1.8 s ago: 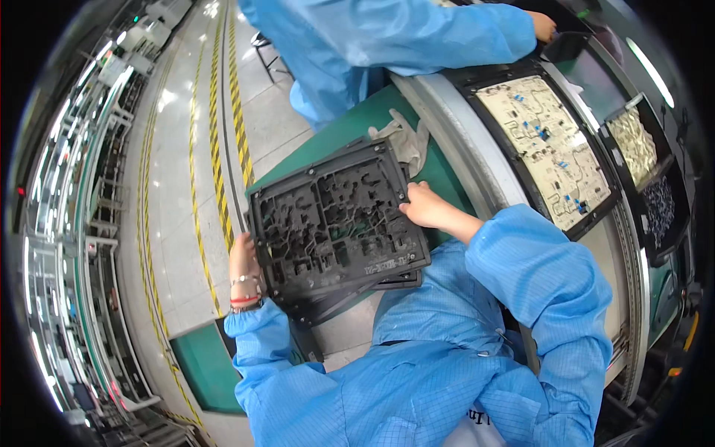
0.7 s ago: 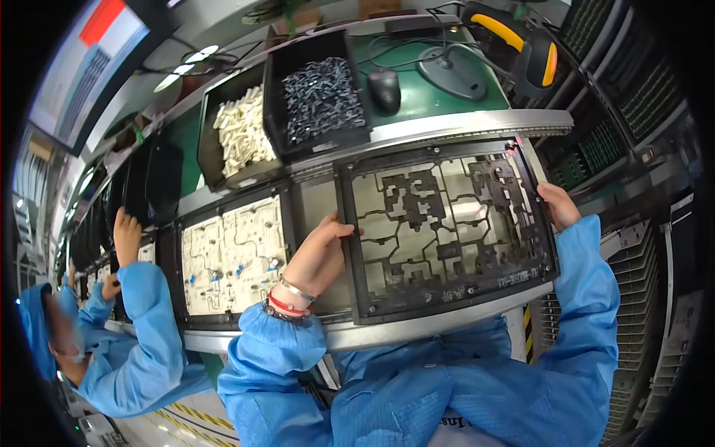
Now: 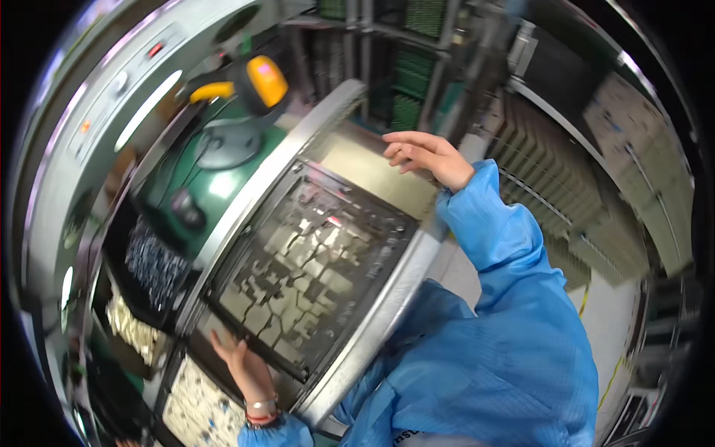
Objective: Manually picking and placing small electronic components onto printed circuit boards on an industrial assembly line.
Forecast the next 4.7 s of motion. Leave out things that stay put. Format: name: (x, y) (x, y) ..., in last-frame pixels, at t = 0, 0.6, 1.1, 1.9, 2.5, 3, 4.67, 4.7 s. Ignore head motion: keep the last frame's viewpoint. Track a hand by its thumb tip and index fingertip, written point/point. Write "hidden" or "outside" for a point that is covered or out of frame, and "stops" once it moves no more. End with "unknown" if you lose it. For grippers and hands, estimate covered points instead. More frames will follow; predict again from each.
cream circuit board: hidden (626, 145) (646, 205) (352, 119) (360, 128) (327, 258) (291, 281) (289, 282)
left hand: (240, 345)/(213, 325) (270, 355)/(211, 337) (254, 352)/(212, 333) (283, 343)/(228, 328) (278, 349)/(228, 336) (261, 350)/(213, 342) (295, 362)/(277, 342) (295, 363)/(276, 342)
right hand: (405, 146)/(389, 138) (636, 157)/(644, 165) (657, 266)/(659, 250) (419, 121)/(411, 115) (427, 127)/(419, 125) (367, 182)/(354, 193) (348, 222)/(330, 218) (348, 235)/(328, 232)

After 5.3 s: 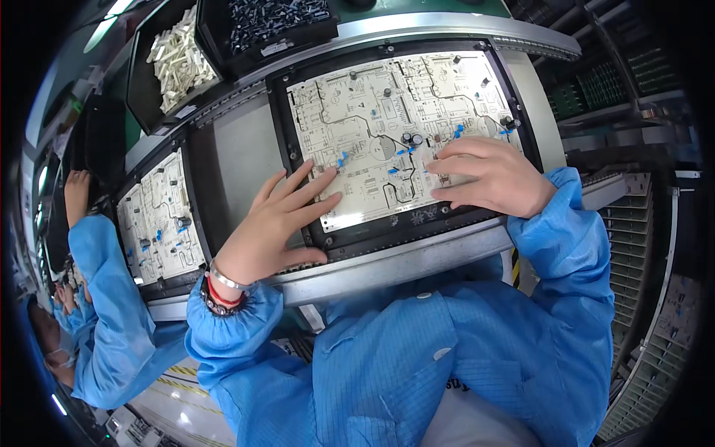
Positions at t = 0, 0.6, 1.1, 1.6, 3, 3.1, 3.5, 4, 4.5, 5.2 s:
cream circuit board: (402, 136) (412, 121) stops
small black capacitor: hidden hidden hidden hidden hidden hidden hidden hidden (391, 58) (412, 147)
left hand: (317, 259)/(340, 198) (318, 229)/(326, 187) (273, 125)/(283, 102) (282, 107)/(295, 77) (296, 127)/(271, 88) (300, 130)/(275, 89) (342, 128)/(320, 81) (223, 79)/(225, 75) (218, 79)/(225, 70) (217, 72)/(215, 69)
right hand: (462, 207)/(440, 192) (486, 174)/(476, 154) (526, 184)/(517, 161) (517, 107)/(502, 95) (464, 54)/(470, 54) (464, 44)/(468, 42) (334, 20)/(327, 20) (315, 8)/(303, 5) (393, 65)/(375, 60) (416, 151)/(414, 147)

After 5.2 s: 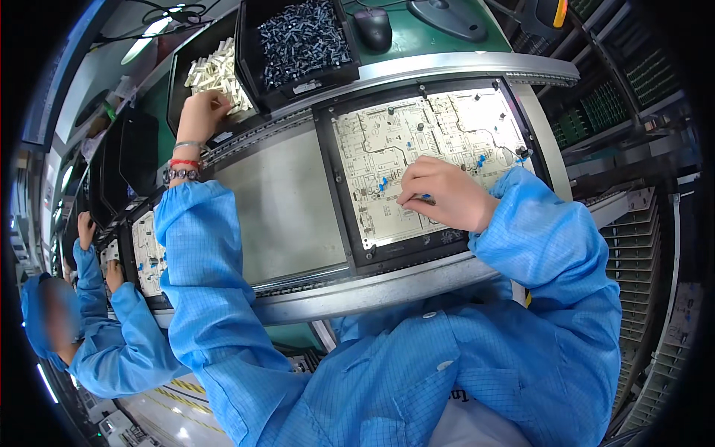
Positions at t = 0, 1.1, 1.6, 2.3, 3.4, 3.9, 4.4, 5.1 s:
black carrier tray: (430, 170) (430, 170) (430, 170) (430, 170) (430, 170) (430, 170) (423, 168) (317, 193)
cream circuit board: (430, 162) (430, 162) (430, 162) (430, 162) (430, 162) (430, 162) (422, 163) (313, 190)
small white connector: (229, 106) (348, 166) (431, 153) hidden hidden hidden hidden hidden
small black capacitor: hidden hidden hidden (275, 25) (464, 191) (355, 219) stops
small white connector: hidden hidden hidden hidden hidden (253, 97) (277, 92) (389, 152)
left hand: (225, 107)/(224, 103) (344, 150)/(354, 138) (425, 164)/(434, 147) (419, 159)/(424, 134) (238, 101)/(239, 84) (249, 97)/(251, 95) (258, 93)/(266, 91) (387, 165)/(393, 139)
right hand: (410, 207)/(407, 203) (420, 173)/(392, 159) (342, 52)/(336, 51) (336, 33)/(322, 28) (483, 192)/(479, 184) (542, 140)/(536, 120) (521, 150)/(524, 138) (473, 148)/(454, 132)

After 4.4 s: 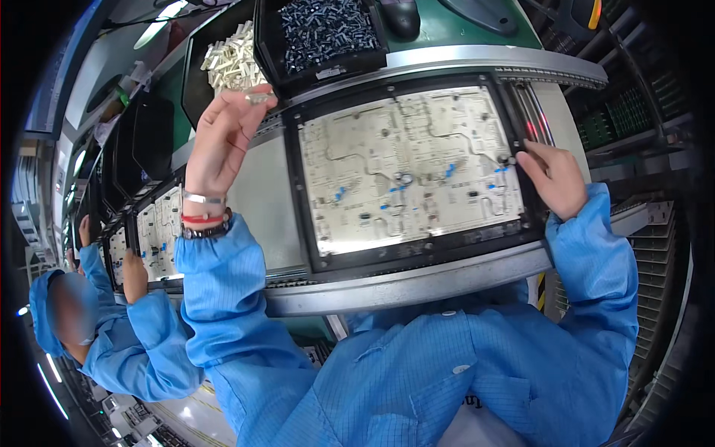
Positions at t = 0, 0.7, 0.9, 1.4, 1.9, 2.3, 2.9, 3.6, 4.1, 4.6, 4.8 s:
black carrier tray: (410, 173) (309, 190) stops
cream circuit board: (410, 168) (306, 186) stops
cream circuit board: hidden hidden hidden hidden hidden hidden hidden (592, 79) (579, 56) (602, 66) (620, 107)
black carrier tray: hidden hidden hidden hidden hidden hidden hidden (293, 366) (300, 368) (295, 426) outside
small white connector: (258, 98) (375, 155) (381, 152) (384, 152) hidden hidden hidden hidden hidden hidden hidden
left hand: (240, 100)/(248, 98) (372, 169)/(380, 142) (377, 167)/(384, 135) (383, 162)/(398, 130) (360, 167)/(393, 120) (376, 159)/(396, 112) (349, 155)/(373, 116) (199, 318)/(194, 311) (252, 366)/(250, 369) outside (199, 403)/(173, 383)
right hand: (520, 158)/(525, 144) (462, 155)/(444, 136) (510, 141)/(488, 121) (586, 137)/(567, 117) unknown

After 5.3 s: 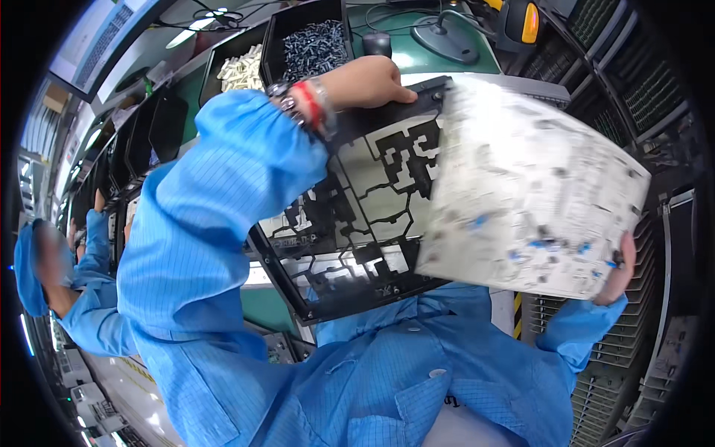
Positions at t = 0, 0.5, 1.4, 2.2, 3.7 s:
cream circuit board: (531, 192) (382, 210) (369, 212) (444, 173) (436, 169)
black carrier tray: (363, 207) (375, 216) (369, 213) (442, 179) (435, 172)
left hand: (414, 96)/(385, 95) (412, 120)/(394, 102) (398, 98)/(386, 78) (364, 188)/(351, 164) (362, 245)/(380, 217)
right hand: (624, 234)/(610, 214) (473, 183)/(458, 177) (466, 166)/(460, 158) (524, 150)/(515, 151) (476, 227)/(468, 213)

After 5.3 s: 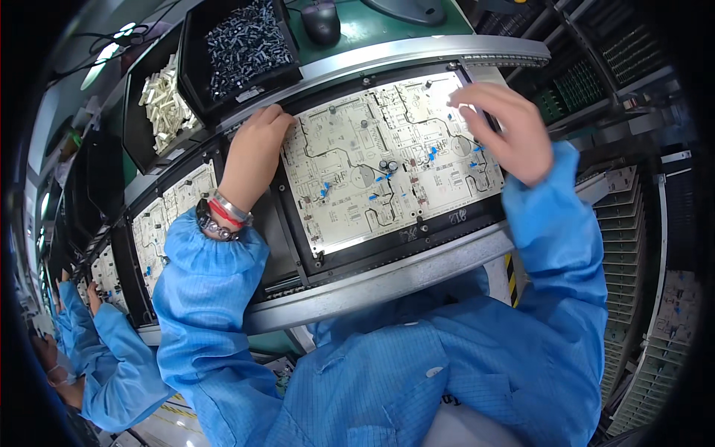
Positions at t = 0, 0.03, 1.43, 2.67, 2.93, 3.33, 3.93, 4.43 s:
small black capacitor: hidden hidden hidden (263, 37) (341, 50) (393, 122) (404, 169) (405, 194)
small white connector: hidden hidden hidden hidden (202, 120) (206, 118) (323, 140) (382, 154)
left hand: (276, 135)/(292, 119) (277, 136)/(292, 120) (301, 232)/(283, 171) (197, 127)/(206, 117) (193, 126)/(196, 117) (195, 125)/(202, 117) (309, 149)/(316, 120) (376, 167)/(381, 143)
right hand: (477, 120)/(464, 108) (454, 111)/(439, 98) (449, 71)/(457, 74) (272, 32)/(268, 29) (350, 48)/(339, 45) (402, 125)/(390, 121) (415, 166)/(409, 165) (416, 195)/(410, 191)

